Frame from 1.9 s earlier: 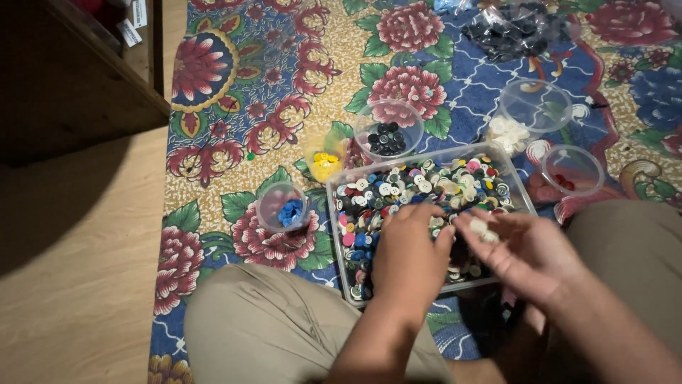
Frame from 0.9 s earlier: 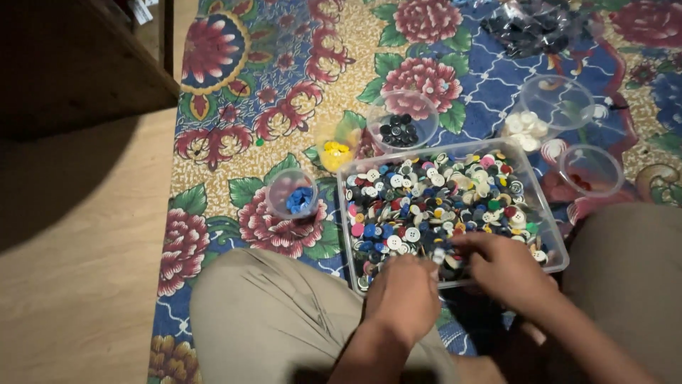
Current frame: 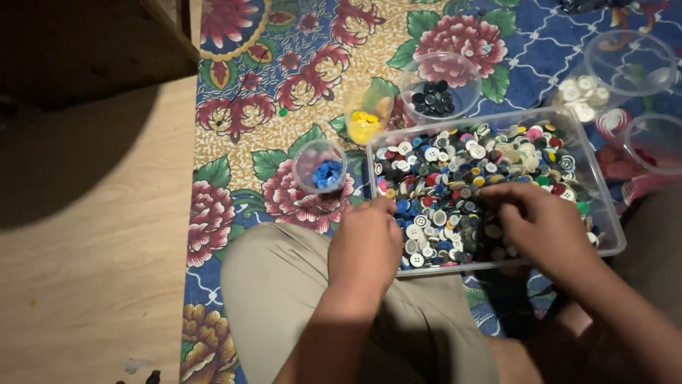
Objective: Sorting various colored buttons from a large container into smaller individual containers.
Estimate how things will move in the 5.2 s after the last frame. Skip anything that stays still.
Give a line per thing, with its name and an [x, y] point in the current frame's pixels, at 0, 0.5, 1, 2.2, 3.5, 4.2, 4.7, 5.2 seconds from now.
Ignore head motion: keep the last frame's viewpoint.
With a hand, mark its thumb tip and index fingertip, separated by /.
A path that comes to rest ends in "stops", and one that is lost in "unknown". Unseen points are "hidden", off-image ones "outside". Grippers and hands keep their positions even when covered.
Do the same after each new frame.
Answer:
blue button: hidden [420, 218] [420, 218] [411, 225] [316, 163] hidden hidden hidden
left hand: [386, 225]/[391, 210] [404, 237]/[402, 231] [403, 227]/[408, 222] [405, 231]/[404, 223] [323, 161]/[322, 157] [331, 174]/[328, 155] [416, 248]/[427, 221] [425, 254]/[436, 234]
right hand: [511, 213]/[487, 197] [478, 237]/[471, 232] [432, 230]/[426, 211] [426, 252]/[423, 240] [434, 242]/[431, 234] [437, 239]/[432, 231] [471, 241]/[472, 234] [439, 196]/[427, 163]

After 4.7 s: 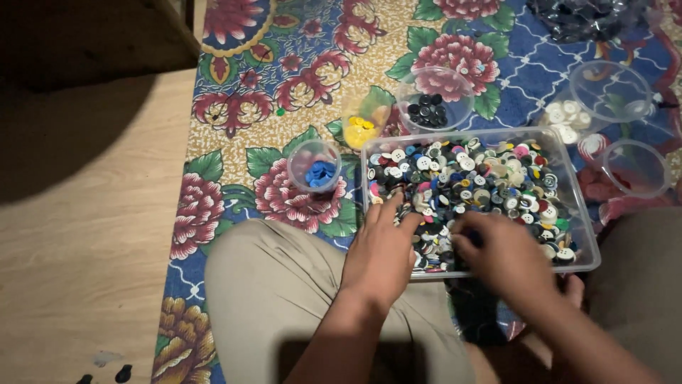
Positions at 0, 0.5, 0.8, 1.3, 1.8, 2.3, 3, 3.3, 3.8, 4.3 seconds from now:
left hand: [405, 248]/[417, 222] [413, 254]/[425, 236] [408, 251]/[417, 245] [410, 247]/[416, 242] [403, 252]/[407, 236] [411, 250]/[412, 253] [407, 250]/[413, 247] [407, 249]/[412, 244] [408, 248]/[415, 245] [429, 244]/[433, 232]
right hand: [459, 244]/[459, 237] [430, 198]/[420, 165] [415, 217]/[406, 200] [427, 187]/[419, 167] [463, 208]/[456, 197] [401, 218]/[397, 197] [466, 203]/[445, 179] [473, 197]/[460, 186] [473, 201]/[473, 206] [543, 164]/[516, 160]

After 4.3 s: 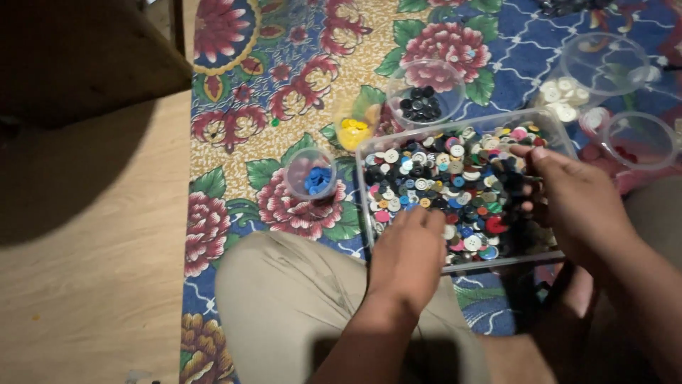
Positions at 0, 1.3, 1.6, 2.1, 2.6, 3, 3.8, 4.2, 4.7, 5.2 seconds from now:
left hand: [431, 242]/[435, 229] [512, 234]/[498, 192] [484, 253]/[466, 241] [467, 259]/[440, 222] [444, 247]/[431, 218] [424, 247]/[424, 219] [422, 251]/[425, 230] [421, 256]/[426, 233] [421, 258]/[427, 238] [422, 260]/[427, 245]
right hand: [541, 151]/[514, 149] [523, 198]/[505, 186] [619, 158]/[621, 145] outside [454, 218]/[444, 183] [467, 166]/[466, 146] [484, 191]/[485, 188] [529, 181]/[511, 176] [680, 145]/[661, 142] [461, 216]/[466, 178]

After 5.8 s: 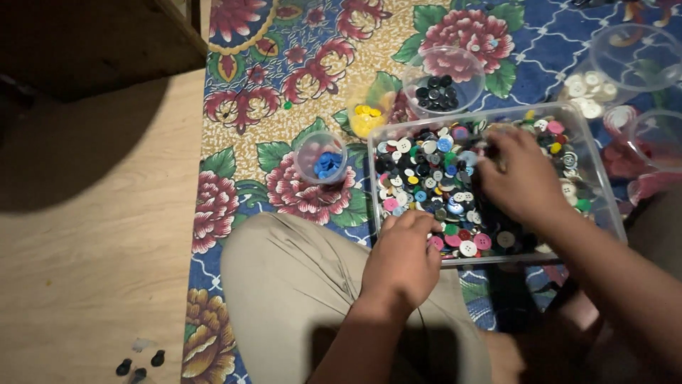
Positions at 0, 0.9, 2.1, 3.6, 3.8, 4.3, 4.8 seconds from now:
left hand: [429, 249]/[438, 231] [461, 239]/[471, 234] [436, 232]/[439, 209] [429, 236]/[437, 228] [425, 233]/[434, 220] [424, 236]/[435, 214] [450, 239]/[450, 206]
right hand: [483, 163]/[492, 137] [546, 245]/[511, 246] [489, 205]/[475, 193] [440, 201]/[431, 190] [463, 209]/[448, 198] [467, 187]/[453, 171] [423, 156]/[406, 141]

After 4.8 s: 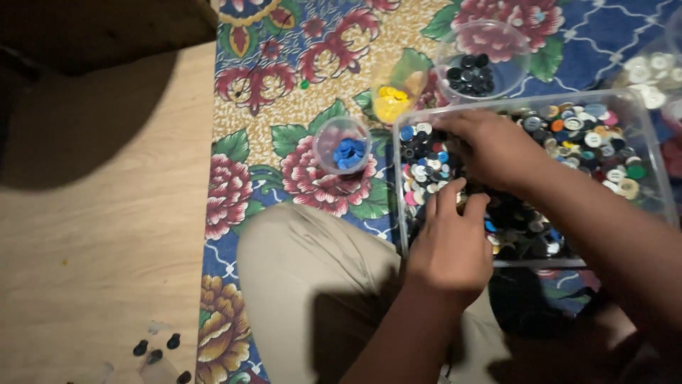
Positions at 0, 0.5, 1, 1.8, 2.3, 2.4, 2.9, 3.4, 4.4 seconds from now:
left hand: [482, 241]/[483, 204] [466, 239]/[472, 208] [478, 251]/[486, 221] [483, 226]/[485, 203] [477, 215]/[488, 195] [484, 220]/[495, 199] [472, 209]/[472, 189] [464, 184]/[461, 191] [488, 202]/[480, 193]
right hand: [454, 146]/[436, 129] [491, 202]/[472, 186] [585, 199]/[553, 171] [513, 220]/[501, 200] [532, 212]/[529, 201] [537, 210]/[532, 197] [563, 208]/[545, 204] [570, 210]/[545, 196] [561, 219]/[537, 211]

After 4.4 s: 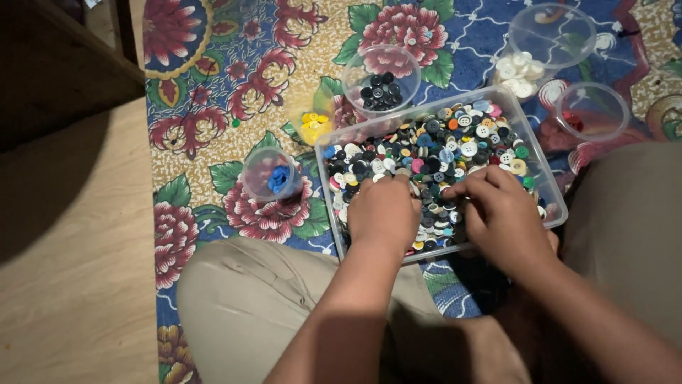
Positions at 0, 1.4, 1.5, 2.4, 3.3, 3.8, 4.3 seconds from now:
red button: hidden [494, 164] [494, 164] [494, 164] [502, 161] [506, 159] [520, 148]
left hand: [409, 201]/[404, 194] [434, 229]/[414, 193] [437, 237]/[418, 197] [425, 257]/[421, 224] [411, 249]/[415, 226] stops
right hand: [470, 205]/[450, 201] [513, 177]/[498, 175] [533, 167]/[521, 160] [501, 173]/[509, 148] [520, 162]/[508, 148] [513, 166]/[510, 147] [528, 158]/[522, 143]

